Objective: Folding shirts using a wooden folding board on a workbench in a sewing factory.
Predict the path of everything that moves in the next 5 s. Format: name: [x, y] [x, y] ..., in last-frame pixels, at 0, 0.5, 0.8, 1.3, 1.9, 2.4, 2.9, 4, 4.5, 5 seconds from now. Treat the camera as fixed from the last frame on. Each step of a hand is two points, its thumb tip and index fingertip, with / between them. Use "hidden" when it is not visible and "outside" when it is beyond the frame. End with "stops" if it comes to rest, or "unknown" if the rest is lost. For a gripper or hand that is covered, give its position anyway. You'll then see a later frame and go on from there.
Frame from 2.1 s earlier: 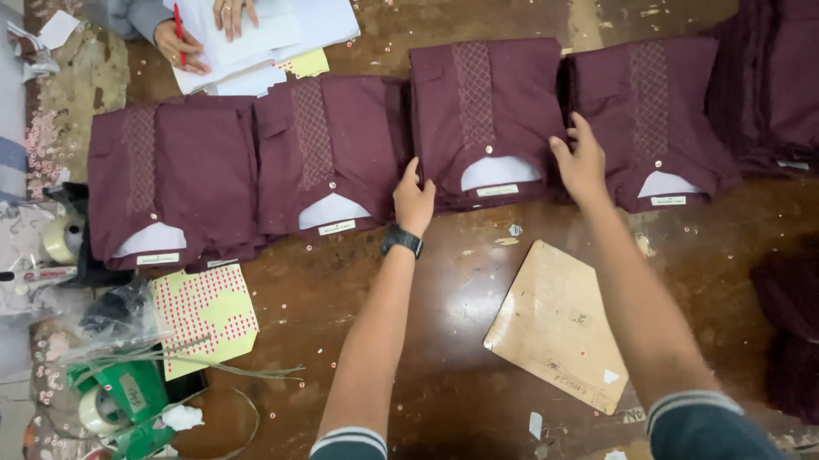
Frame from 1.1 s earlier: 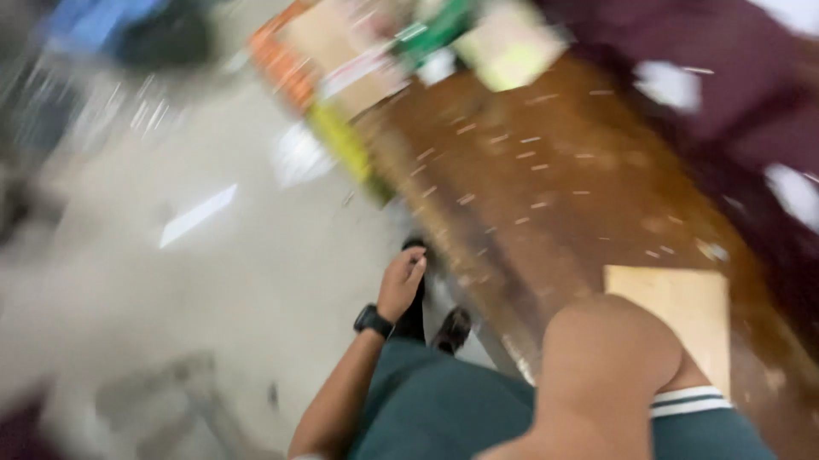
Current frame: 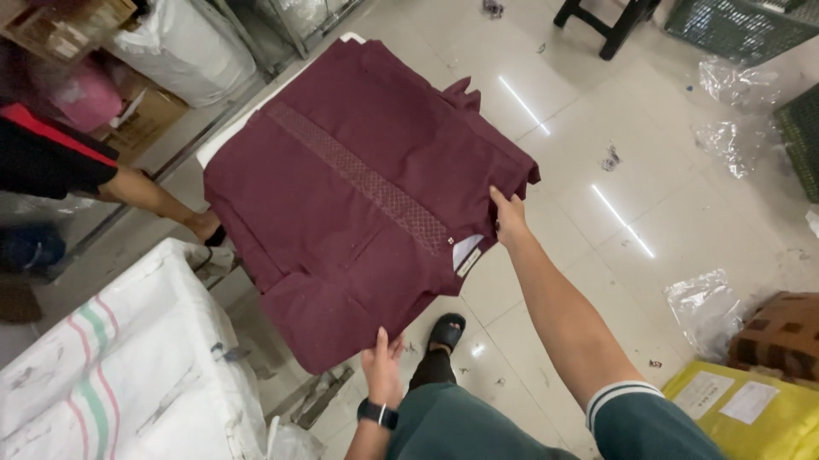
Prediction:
maroon embroidered shirt: [365, 198] [625, 292] outside outside outside outside outside outside outside outside
left hand: [381, 329]/[385, 324] [487, 283]/[465, 264] [725, 397]/[703, 367] outside outside outside outside outside outside outside
right hand: [497, 189]/[499, 189] [713, 396]/[717, 383] outside outside outside outside outside outside outside unknown

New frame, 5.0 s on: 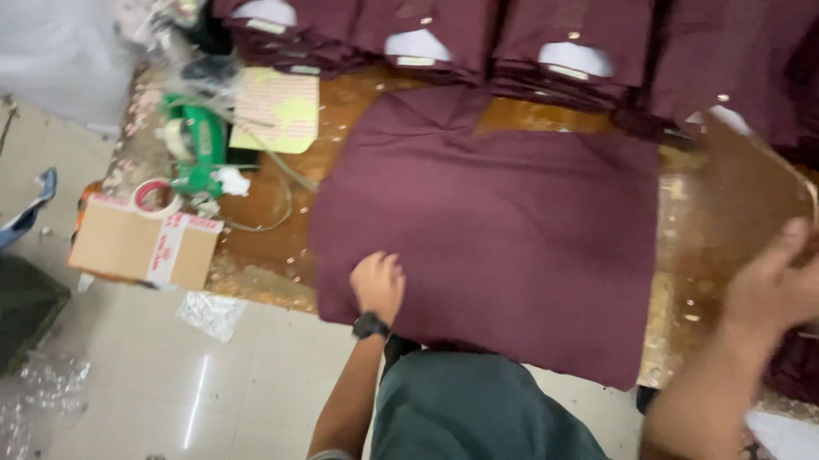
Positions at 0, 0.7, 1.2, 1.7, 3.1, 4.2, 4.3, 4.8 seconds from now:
wooden folding board: [559, 234] [364, 223] [320, 208] stops
maroon embroidered shirt: [493, 236] [493, 236] [501, 241] [503, 241] [496, 182] [479, 238] [486, 239] [487, 236]
left hand: [400, 269]/[398, 256] [295, 244]/[288, 225] [274, 273]/[263, 264] [350, 349]/[345, 337] [389, 78]/[366, 70] [433, 216]/[429, 198] [437, 224]/[432, 203] [477, 241]/[472, 218]

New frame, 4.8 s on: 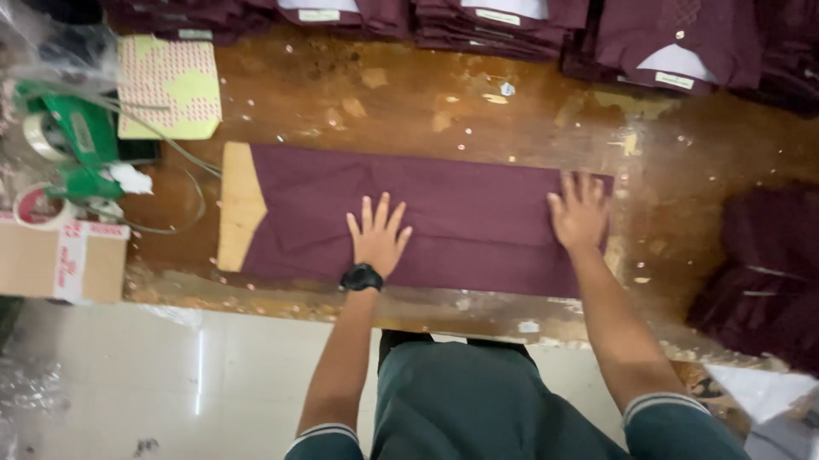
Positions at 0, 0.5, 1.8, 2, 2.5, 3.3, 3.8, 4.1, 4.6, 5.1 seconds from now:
wooden folding board: [239, 207] [239, 207] [239, 207] [239, 207] [232, 201] [389, 272] [395, 254] stops
maroon embroidered shirt: [429, 220] [433, 222] [339, 228] [307, 231] [280, 219] [309, 235] [314, 220] [320, 224] [330, 235] [287, 209]
left hand: [410, 232]/[403, 206] [584, 310]/[592, 289] [423, 280]/[422, 265] [317, 275]/[320, 273] [250, 265]/[252, 267] [342, 326]/[340, 315] [354, 310]/[347, 297] [359, 313]/[354, 300] [356, 319]/[358, 306] [279, 237]/[280, 226]
right hand: [552, 199]/[566, 176] [603, 190]/[615, 172] [421, 228]/[422, 221] [295, 224]/[301, 215] [267, 161]/[264, 136] [404, 216]/[384, 210] [451, 234]/[440, 215] [449, 227]/[438, 210] [431, 180]/[423, 164] [443, 224]/[443, 212]

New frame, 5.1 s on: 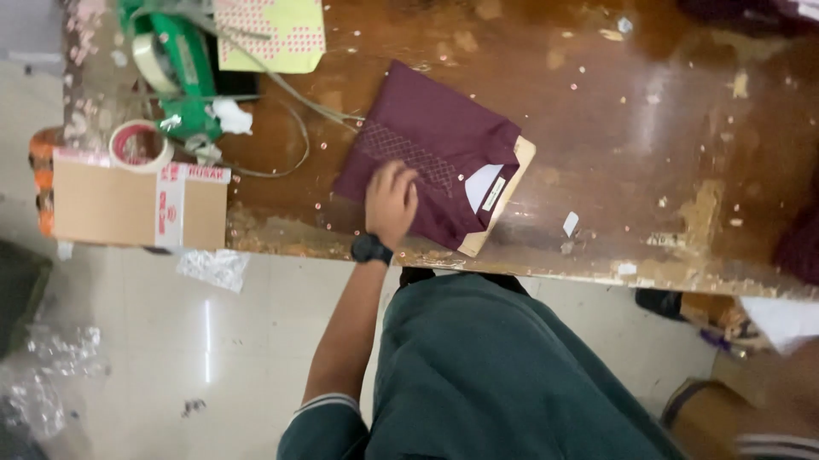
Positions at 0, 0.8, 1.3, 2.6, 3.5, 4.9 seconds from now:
wooden folding board: [504, 194] [604, 229] [634, 161] stops
maroon embroidered shirt: [429, 156] [437, 161] [419, 165] outside stops
left hand: [411, 186]/[414, 175] [406, 161]/[394, 136] [407, 214]/[385, 220] outside [440, 450]/[424, 445] outside
right hand: [573, 174]/[571, 162] [638, 283]/[641, 283] [479, 112]/[487, 91] [485, 72]/[490, 48] [453, 407]/[437, 386] outside

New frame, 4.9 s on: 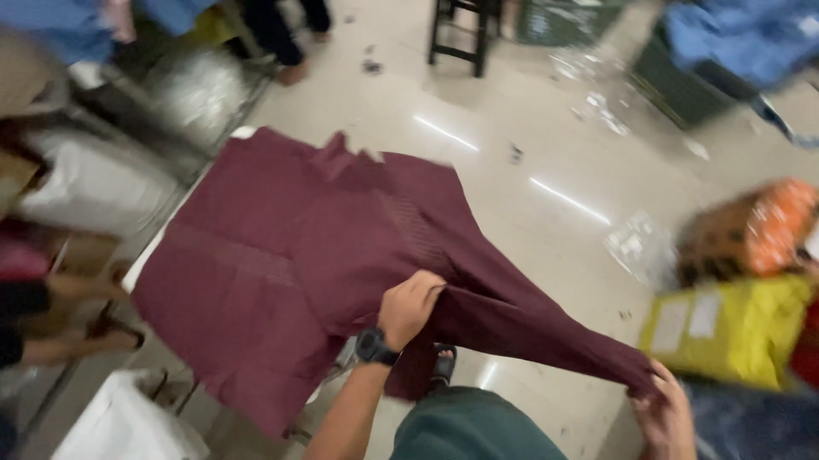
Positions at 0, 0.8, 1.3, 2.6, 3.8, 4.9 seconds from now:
maroon embroidered shirt: [429, 275] outside outside outside outside outside
left hand: [441, 288]/[442, 286] outside outside outside outside outside

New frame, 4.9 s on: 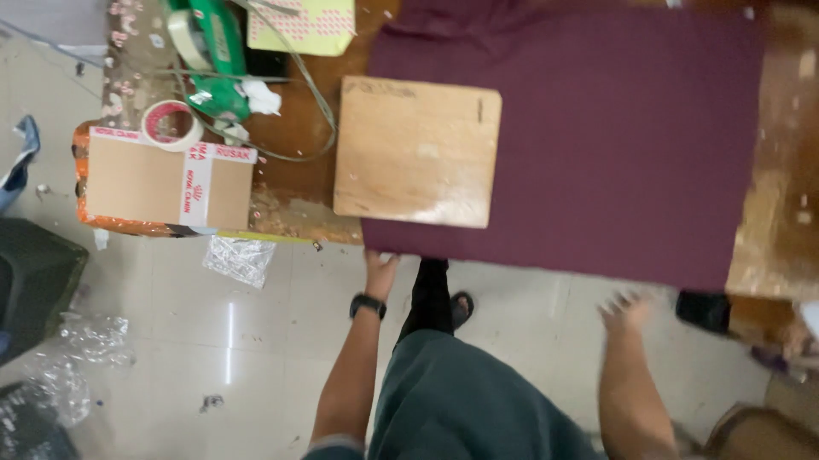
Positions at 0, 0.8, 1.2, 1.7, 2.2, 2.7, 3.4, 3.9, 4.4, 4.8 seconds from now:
maroon embroidered shirt: [563, 147] [585, 112] [589, 112] [594, 71] [592, 124] [570, 157] [544, 156] [523, 160] [472, 155] [421, 168]
left hand: [393, 257]/[380, 238] [417, 126]/[397, 108] [501, 182]/[510, 157] outside [422, 123]/[412, 138] [500, 133]/[492, 110] [720, 242]/[717, 234] [571, 235]/[561, 231] [563, 221]/[557, 204] [380, 215]/[382, 217]
right hand: [657, 292]/[635, 294] [710, 186]/[736, 185] [642, 200]/[656, 183] outside [734, 153]/[737, 139] [670, 154]/[684, 128] [752, 122]/[756, 110] [667, 160]/[642, 147] [567, 171]/[565, 164] [356, 121]/[352, 106]

